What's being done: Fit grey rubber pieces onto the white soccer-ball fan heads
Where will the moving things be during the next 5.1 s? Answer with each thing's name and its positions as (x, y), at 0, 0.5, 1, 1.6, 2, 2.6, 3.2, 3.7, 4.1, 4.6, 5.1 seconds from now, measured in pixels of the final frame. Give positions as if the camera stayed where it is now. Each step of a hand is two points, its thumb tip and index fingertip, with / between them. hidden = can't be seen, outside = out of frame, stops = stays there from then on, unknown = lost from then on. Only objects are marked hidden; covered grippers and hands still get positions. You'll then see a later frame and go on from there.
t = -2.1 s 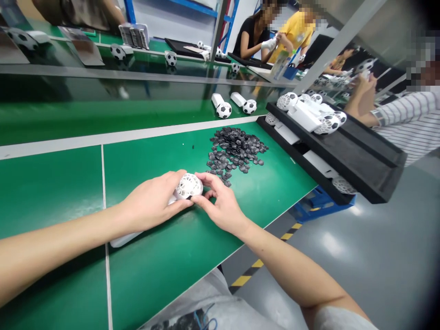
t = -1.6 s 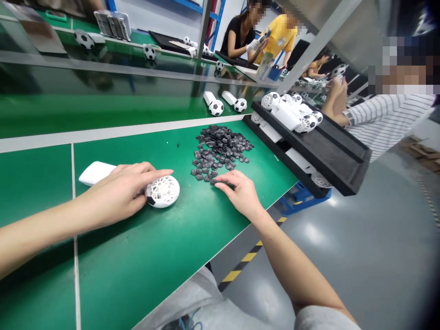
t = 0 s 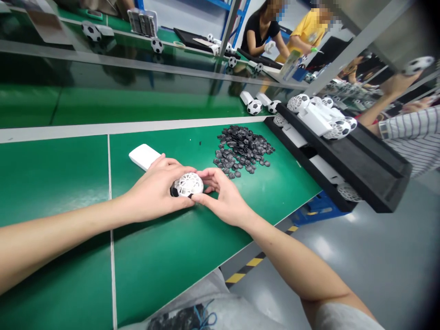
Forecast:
white soccer-ball handheld fan: (169, 173) (177, 172) (181, 171) (182, 170) (181, 171) (183, 170) (179, 172) (175, 179) (172, 176) stops
dark grey rubber pentagon: (191, 196) (184, 199) (174, 197) hidden hidden hidden hidden hidden hidden hidden hidden
dark grey rubber pentagon: hidden (215, 171) (213, 170) (191, 196) (190, 197) (191, 196) (168, 196) (141, 196) hidden hidden hidden
left hand: (196, 201)/(196, 175) (193, 206)/(198, 173) (184, 201)/(197, 175) (194, 207)/(199, 182) (196, 205)/(199, 182) (192, 200)/(198, 187) (179, 204)/(184, 178) (150, 203)/(177, 177) (169, 203)/(171, 175) (167, 196)/(170, 176) (165, 195)/(169, 178)
right hand: (194, 195)/(199, 177) (218, 175)/(216, 174) (217, 171)/(212, 171) (197, 195)/(193, 197) (195, 195)/(195, 200) (190, 196)/(196, 195) (207, 178)/(204, 175) (200, 180)/(198, 181) (164, 195)/(166, 196) (163, 192)/(167, 191) (162, 191)/(169, 190)

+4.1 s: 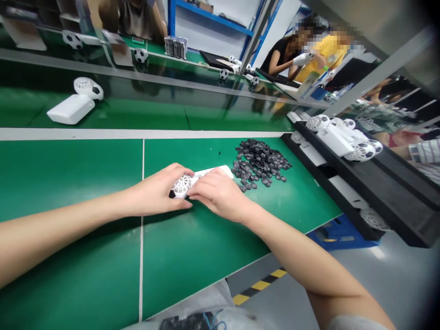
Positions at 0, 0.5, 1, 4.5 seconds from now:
white soccer-ball handheld fan: (197, 180) (192, 176) (194, 171) (262, 118)
left hand: (193, 204)/(195, 179) (192, 197)/(194, 180) (190, 196)/(193, 182) unknown
right hand: (191, 195)/(190, 197) (189, 193)/(192, 193) (188, 192)/(194, 192) (260, 169)/(259, 167)

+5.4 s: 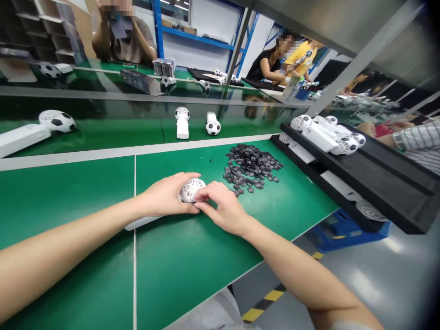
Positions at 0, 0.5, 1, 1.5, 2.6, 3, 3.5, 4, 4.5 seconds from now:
white soccer-ball handheld fan: (179, 199) (181, 198) (170, 195) (177, 189) (176, 189) (175, 189) (184, 188) (187, 188) (191, 188)
dark grey rubber pentagon: hidden hidden (232, 192) hidden (201, 208) (200, 206) (194, 212) (187, 213) hidden
dark grey rubber pentagon: hidden hidden hidden hidden hidden hidden (238, 193) (227, 194) (197, 215)
left hand: (199, 209)/(201, 176) (199, 203)/(201, 180) (182, 201)/(201, 182) (181, 195)/(204, 182) (203, 212)/(201, 186) (203, 209)/(200, 188) (200, 216)/(204, 192) (201, 222)/(205, 195) (203, 227)/(207, 199)
right hand: (197, 203)/(197, 203) (195, 201)/(197, 179) (238, 189)/(237, 191) (229, 188)/(227, 189) (201, 207)/(205, 193) (200, 204)/(199, 187) (242, 191)/(241, 191) (233, 195)/(224, 193) (200, 211)/(199, 215)

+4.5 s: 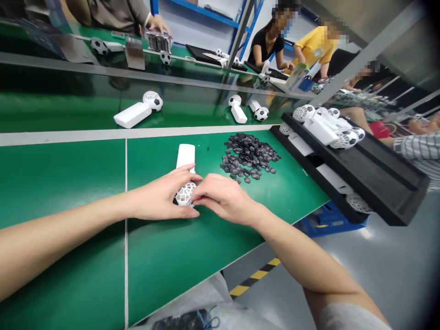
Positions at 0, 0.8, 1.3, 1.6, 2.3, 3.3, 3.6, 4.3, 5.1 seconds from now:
white soccer-ball handheld fan: (186, 176) (187, 177) (183, 174) (184, 180) (180, 184) (187, 191) (176, 191) (139, 112) (161, 109)
dark grey rubber pentagon: (192, 204) (190, 202) (187, 199) (176, 205) (151, 210) hidden hidden hidden hidden
left hand: (197, 216)/(203, 188) (190, 206)/(200, 189) (196, 209)/(195, 185) (184, 209)/(192, 191) (157, 213)/(172, 187) (161, 204)/(167, 195) (150, 204)/(163, 181) (140, 123)/(126, 99) (136, 126)/(135, 133)
right hand: (195, 200)/(194, 204) (191, 204)/(197, 194) (237, 177)/(239, 177) (237, 182)/(235, 180) (184, 203)/(181, 204) (163, 203)/(170, 201) (185, 195)/(190, 189) (246, 166)/(249, 165) (248, 170)/(245, 170)

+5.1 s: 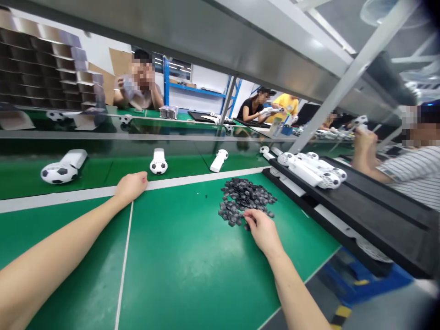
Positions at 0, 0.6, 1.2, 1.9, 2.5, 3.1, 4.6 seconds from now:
pile of dark grey rubber pieces: (245, 199) (245, 199) (243, 204) (244, 208) (249, 206) (243, 208) (240, 208)
left hand: (145, 180)/(144, 186) (171, 187)/(162, 185) (252, 181)/(249, 174) (234, 228)/(238, 208) (238, 216)/(236, 212) (230, 246)/(233, 215) (206, 229)/(207, 225)
right hand: (247, 217)/(244, 217) (249, 214)/(251, 206) (266, 197)/(269, 185) (266, 200)/(263, 195) (270, 198)/(268, 199) (272, 197)/(271, 199) (218, 233)/(220, 226)

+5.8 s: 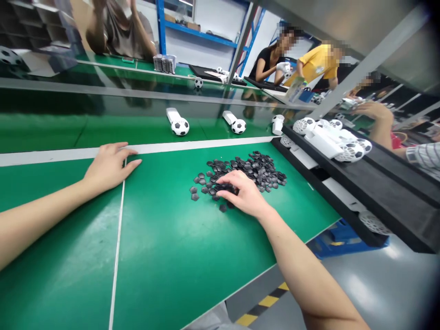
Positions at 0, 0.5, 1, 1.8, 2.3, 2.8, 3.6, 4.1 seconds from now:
white soccer-ball handheld fan: hidden hidden hidden outside outside outside (77, 111) (77, 111)
left hand: (140, 159)/(135, 153) (140, 162)/(138, 154) (141, 162)/(139, 154) (142, 164)/(140, 156) (124, 156)/(119, 144) outside (12, 112)/outside outside
right hand: (218, 192)/(216, 184) (200, 206)/(197, 201) (207, 196)/(205, 193) (208, 200)/(206, 196) (205, 204)/(203, 201) (204, 196)/(200, 198) (208, 198)/(206, 192) (207, 196)/(206, 191)

